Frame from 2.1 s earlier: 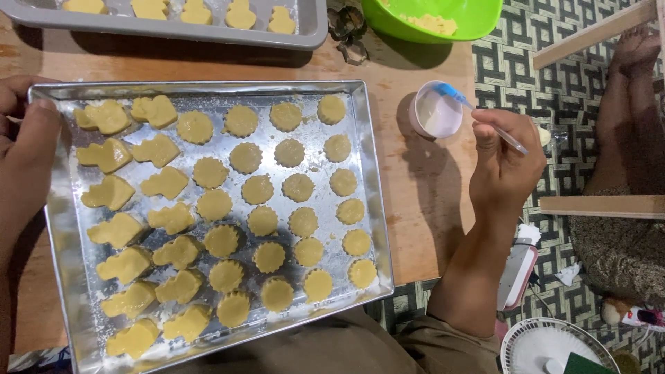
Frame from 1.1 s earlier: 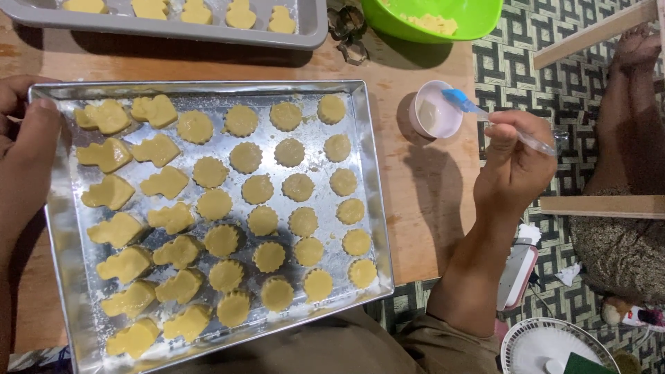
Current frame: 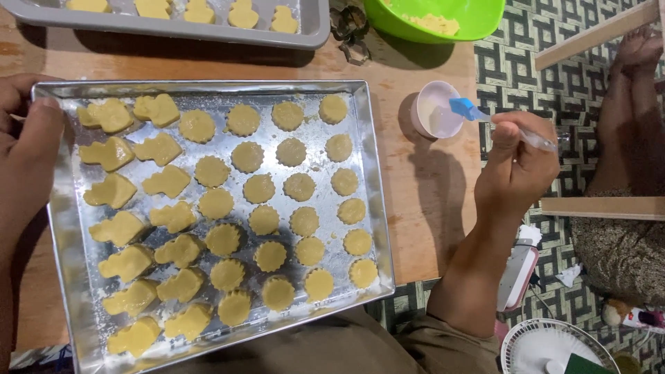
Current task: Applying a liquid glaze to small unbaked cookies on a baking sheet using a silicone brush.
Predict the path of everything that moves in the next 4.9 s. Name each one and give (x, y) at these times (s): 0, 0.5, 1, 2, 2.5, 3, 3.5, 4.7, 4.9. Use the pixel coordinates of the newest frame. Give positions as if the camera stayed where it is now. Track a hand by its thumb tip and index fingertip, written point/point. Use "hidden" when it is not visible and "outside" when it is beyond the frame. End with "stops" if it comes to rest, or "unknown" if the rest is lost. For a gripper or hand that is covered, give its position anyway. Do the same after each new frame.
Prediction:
blue silicone brush with clear handle: (500, 124) (537, 133) (412, 194) (408, 202) (409, 201) (420, 188) (418, 192) (425, 171) (426, 180)
left hand: (47, 96)/(66, 101) (46, 96)/(62, 95) (43, 94)/(60, 91) (43, 93)/(60, 93) (44, 93)/(59, 87) (44, 94)/(61, 91) (45, 94)/(60, 89) (47, 94)/(70, 94) (47, 97)/(70, 91)
right hand: (515, 127)/(496, 123) (582, 144)/(556, 134) (428, 163)/(418, 181) (418, 176)/(410, 197) (419, 174)/(408, 196) (434, 162)/(419, 182) (433, 167)/(418, 187) (447, 146)/(430, 163) (444, 154)/(428, 170)

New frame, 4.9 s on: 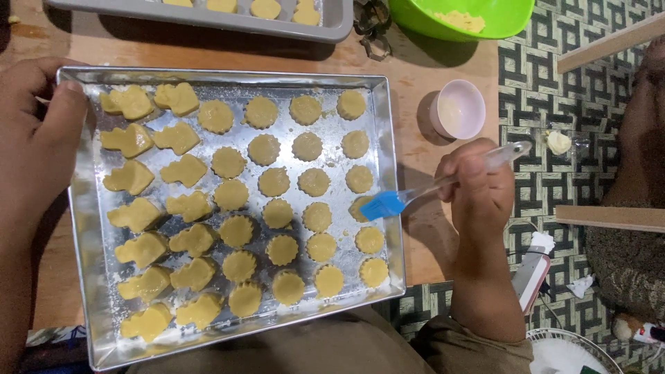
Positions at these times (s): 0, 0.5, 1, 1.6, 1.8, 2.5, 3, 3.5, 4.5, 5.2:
blue silicone brush with clear handle: (444, 182) (455, 170) (414, 165) (403, 184) (404, 182) (403, 184) (401, 181) (402, 180) (401, 180) (406, 175)
left hand: (72, 83)/(94, 78) (77, 105)/(94, 96) (31, 97)/(59, 114) (40, 98)/(59, 115) (42, 97)/(64, 102) (46, 98)/(64, 110) (45, 96)/(64, 107) (45, 99)/(62, 110) (42, 98)/(57, 117) (44, 98)/(64, 106)
right hand: (464, 156)/(446, 172) (501, 158)/(477, 161) (415, 180)/(438, 177) (407, 165)/(401, 186) (411, 167)/(405, 183) (404, 168)/(399, 178) (404, 167)/(398, 175) (403, 167)/(395, 173) (409, 170)/(400, 173) (408, 161)/(404, 161)

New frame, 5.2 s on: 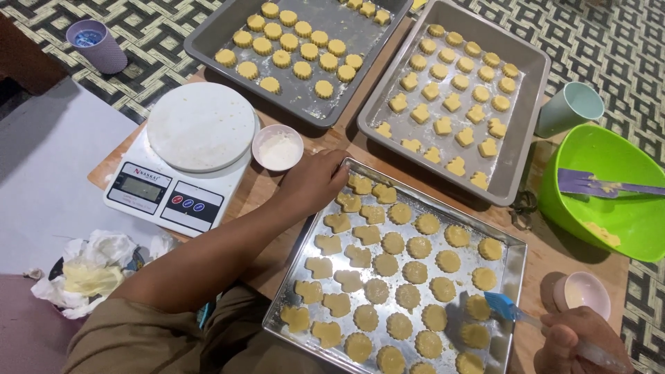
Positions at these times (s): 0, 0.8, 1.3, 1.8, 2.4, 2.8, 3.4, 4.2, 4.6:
blue silicone brush with clear handle: (550, 330) (551, 329) (547, 327) (591, 325) (529, 310) (546, 311) stops
left hand: (348, 166)/(345, 172) (343, 164)/(341, 171) (345, 164)/(341, 173) (344, 168)/(338, 180) (343, 166)/(346, 170) (341, 171)/(343, 161) stops
right hand: (561, 319)/(547, 319) (565, 319)/(544, 324) (563, 318)/(543, 322) (660, 318)/(622, 319) (560, 280)/(529, 298) (582, 284)/(544, 303) (578, 299)/(550, 305) (571, 294)/(546, 300) (572, 295)/(548, 301)

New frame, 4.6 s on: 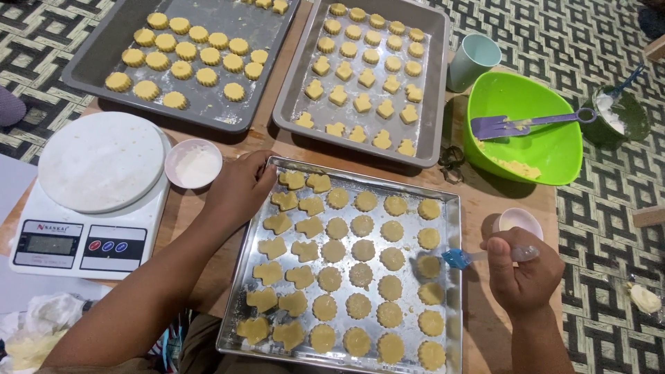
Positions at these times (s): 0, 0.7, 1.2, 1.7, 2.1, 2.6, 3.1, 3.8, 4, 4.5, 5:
blue silicone brush with clear handle: (487, 256) (489, 254) (577, 255) (607, 243) (605, 245) (602, 236) (583, 228) stops
right hand: (500, 238)/(485, 247) (502, 237)/(487, 244) (630, 235)/(599, 248) outside/(647, 239) (664, 235)/(627, 239) (659, 221)/(620, 231) (625, 206)/(595, 218) (617, 204)/(586, 217) (628, 207)/(595, 221) (603, 211)/(588, 227) (602, 215)/(587, 234)

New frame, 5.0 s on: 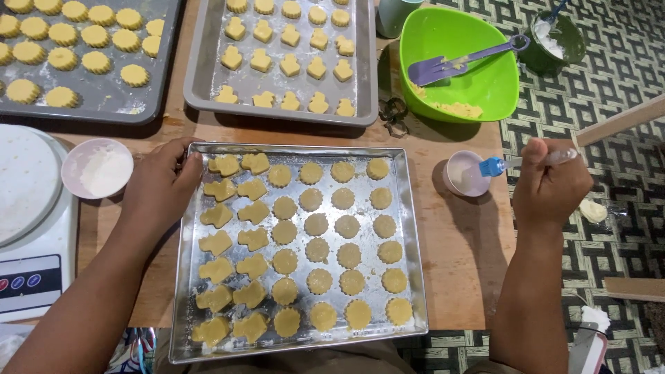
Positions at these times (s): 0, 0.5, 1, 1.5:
right hand: (539, 144)/(529, 165) (542, 143)/(534, 172) (552, 145)/(541, 175) (557, 141)/(543, 177)

